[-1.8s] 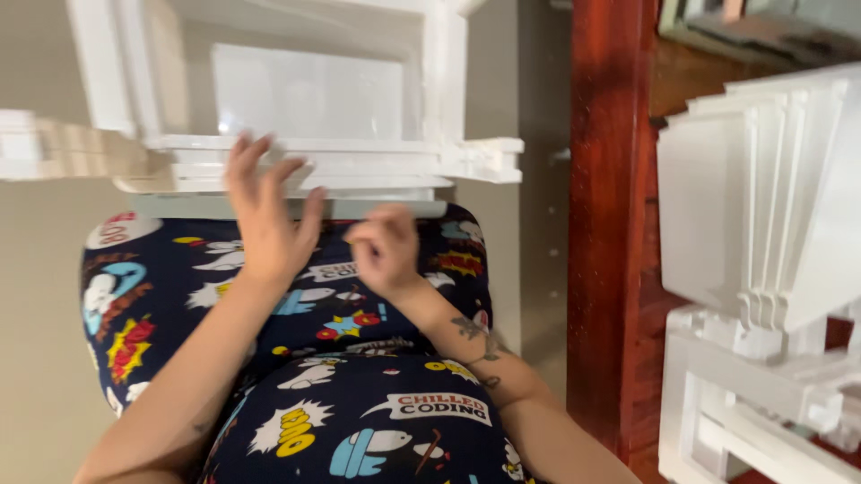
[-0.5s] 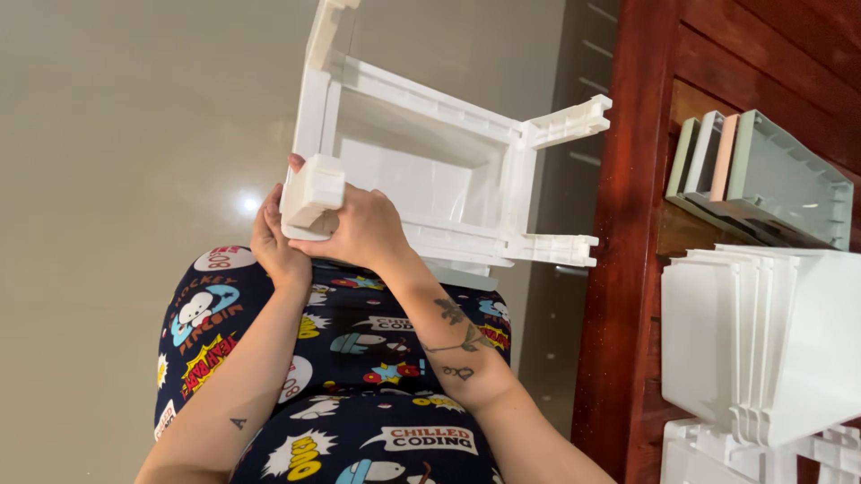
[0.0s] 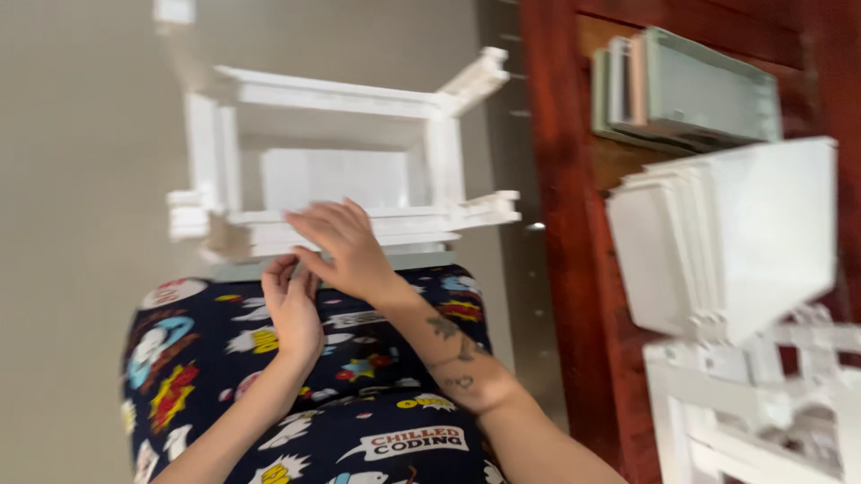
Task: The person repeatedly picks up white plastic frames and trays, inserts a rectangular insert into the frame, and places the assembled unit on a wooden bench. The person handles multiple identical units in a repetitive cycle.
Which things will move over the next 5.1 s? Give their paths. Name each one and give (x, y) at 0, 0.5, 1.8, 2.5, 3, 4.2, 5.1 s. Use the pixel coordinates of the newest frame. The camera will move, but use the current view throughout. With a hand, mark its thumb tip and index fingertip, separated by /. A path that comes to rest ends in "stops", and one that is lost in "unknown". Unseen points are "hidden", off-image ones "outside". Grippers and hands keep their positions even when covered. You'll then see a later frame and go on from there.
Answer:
white plastic frame with legs: (330, 159) (319, 148) outside outside outside outside outside
left hand: (294, 271)/(284, 258) (344, 211)/(351, 197) (361, 104)/(418, 125) outside outside outside outside
right hand: (302, 255)/(297, 225) (473, 205)/(450, 198) (604, 286)/(549, 246) outside outside outside outside

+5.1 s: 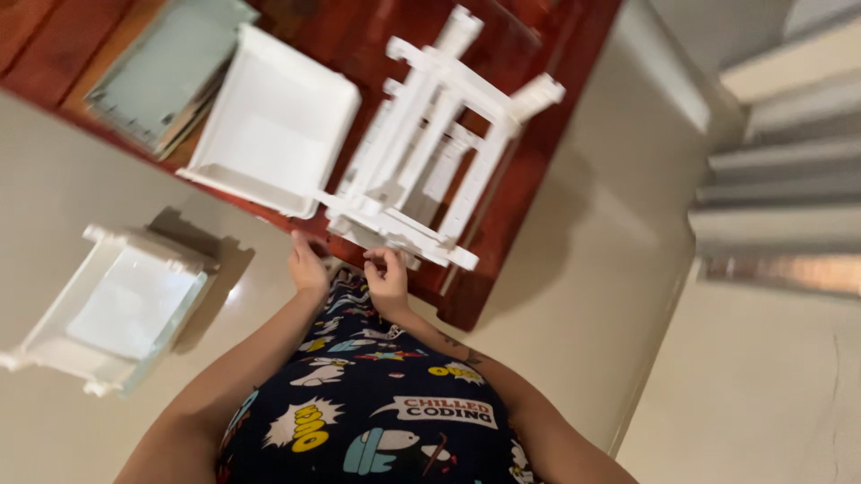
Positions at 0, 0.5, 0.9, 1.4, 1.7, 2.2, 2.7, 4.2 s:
white plastic drawer tray: (121, 309) (121, 309) (121, 309) (121, 309) (121, 309) (9, 283) (37, 287) outside
gray-green drawer front panel: (175, 329) (175, 329) (175, 329) (175, 329) (146, 292) (173, 302) (190, 311) (173, 352)
left hand: (296, 233)/(320, 241) (136, 340)/(165, 358) (75, 412)/(99, 410) (77, 333)/(67, 340) (85, 320)/(52, 334) (76, 321)/(60, 329) (70, 315)/(66, 322) (16, 378)/outside
right hand: (368, 262)/(369, 256) (183, 350)/(181, 342) (125, 376)/(123, 365) (154, 254)/(157, 229) (154, 254)/(162, 216) (172, 247)/(175, 231) (195, 237)/(186, 220) (167, 261)/(166, 246)

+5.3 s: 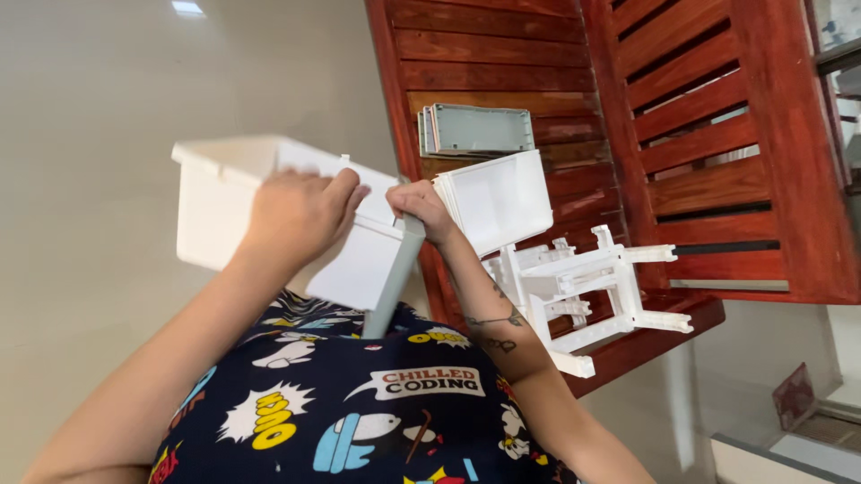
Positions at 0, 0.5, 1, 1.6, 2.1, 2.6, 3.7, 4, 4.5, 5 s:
white plastic drawer tray: (289, 222) (281, 285) (282, 292) (309, 288) (329, 293) (410, 259) (394, 289) (377, 259) (393, 154) (336, 205)
gray-green drawer front panel: (394, 276) (398, 280) (399, 281) (296, 229) (312, 224) (333, 266) (302, 289) (307, 279) (283, 244) (270, 226)
left hand: (363, 194)/(340, 196) (367, 223)/(344, 253) (349, 228)/(326, 266) (166, 208)/(195, 202) (180, 214)/(200, 208) (305, 209)/(332, 203) (254, 230)/(285, 252) (278, 220)/(292, 242) (335, 239)/(337, 221) (340, 245)/(326, 239)
right hand: (397, 198)/(406, 218) (389, 214)/(383, 237) (412, 212)/(391, 239) (445, 196)/(422, 197) (416, 178)/(404, 172) (352, 228)/(357, 222) (351, 250)/(361, 244) (368, 214)/(379, 209) (382, 237)/(373, 229) (385, 269)/(386, 261)

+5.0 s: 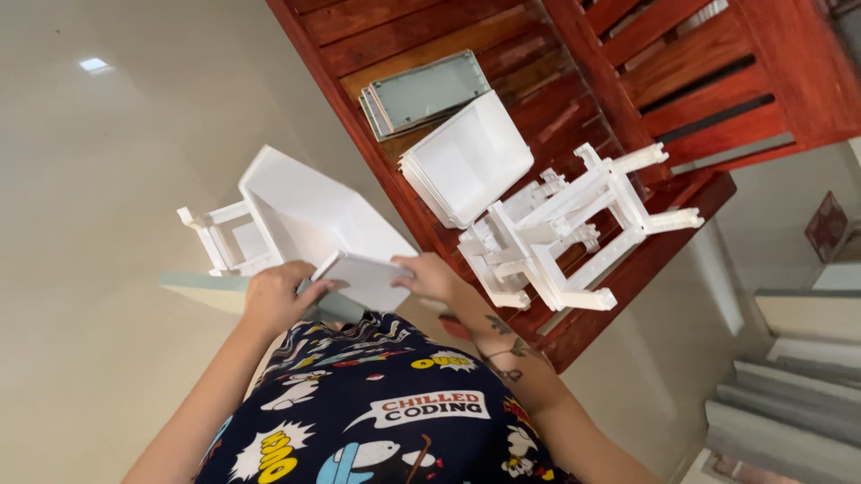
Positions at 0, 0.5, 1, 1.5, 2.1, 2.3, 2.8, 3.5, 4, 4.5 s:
white plastic drawer tray: (323, 229) (423, 133) (478, 109) (491, 122) stops
gray-green drawer front panel: (256, 294) (325, 247) (424, 157) (438, 132) (400, 68) (367, 85) (435, 49) (454, 55) (462, 62) (462, 62)
left hand: (331, 284)/(317, 281) (329, 250)/(316, 242) (402, 164)/(400, 159) (414, 144)/(408, 147) (415, 132)/(407, 128) (407, 156)/(397, 139) (399, 128)/(386, 126) (389, 118)/(381, 113) (388, 135)/(383, 134) (369, 192)/(367, 194)
right hand: (387, 284)/(387, 274) (419, 233)/(398, 215) (453, 183)/(442, 161) (461, 174)/(455, 163) (440, 151)/(422, 171) (422, 167)/(411, 163) (428, 137)/(428, 134) (420, 99)/(421, 101) (427, 113)/(439, 116) (385, 155)/(387, 143)

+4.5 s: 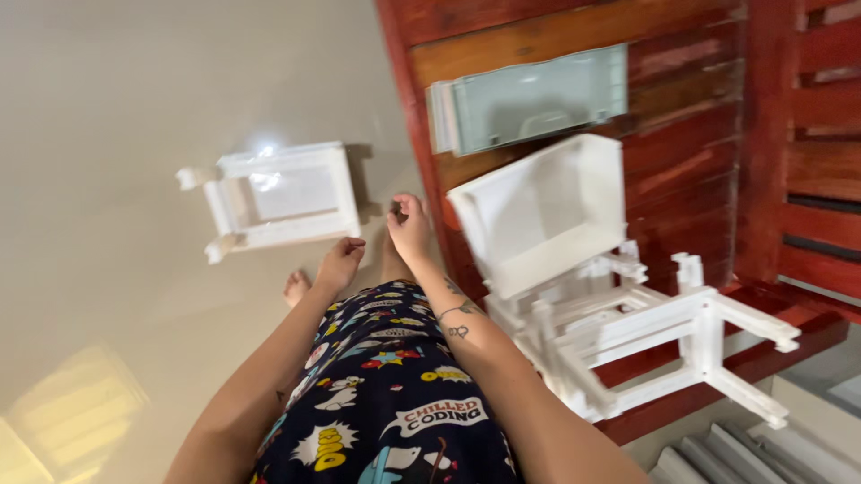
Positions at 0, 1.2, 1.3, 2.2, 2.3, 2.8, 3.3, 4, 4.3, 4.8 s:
white plastic frame with legs: (276, 199) (285, 209) (278, 214) (311, 207) (312, 209) (307, 208) (296, 202) (287, 193) (290, 191) (285, 207)
white drawer unit with pink front: (289, 191) (298, 205) (294, 213) (309, 209) (308, 209) (298, 203) stops
left hand: (359, 250)/(359, 245) (293, 298)/(290, 291) (292, 298)/(288, 288) (297, 275)/(286, 264) (309, 265)/(297, 252) (357, 248)/(350, 217) (363, 230)/(357, 205) (371, 231)/(350, 217) (366, 227)/(360, 211) (354, 167)/(339, 165)
right hand: (391, 215)/(399, 200) (320, 255)/(328, 239) (314, 263)/(322, 247) (364, 247)/(367, 232) (368, 247)/(371, 233) (373, 229)/(376, 219) (382, 193)/(375, 192) (369, 208)/(369, 197) (367, 204)/(365, 197) (352, 155)/(346, 152)

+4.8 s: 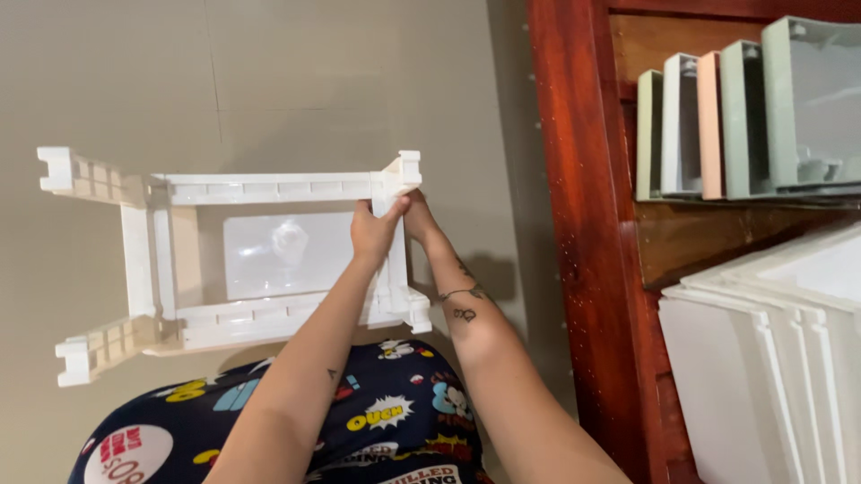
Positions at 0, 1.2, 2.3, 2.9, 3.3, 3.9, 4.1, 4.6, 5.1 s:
white plastic frame with legs: (262, 258) (275, 241) (255, 233) (233, 165) (253, 111) hidden hidden hidden outside
left hand: (407, 199)/(376, 195) (422, 245)/(377, 237) (420, 237)/(372, 234) (416, 279)/(373, 244) outside/(455, 309) unknown
right hand: (396, 187)/(386, 183) (397, 260)/(402, 228) (423, 222)/(409, 214) (396, 240)/(392, 235) (477, 319)/(455, 318) outside unknown

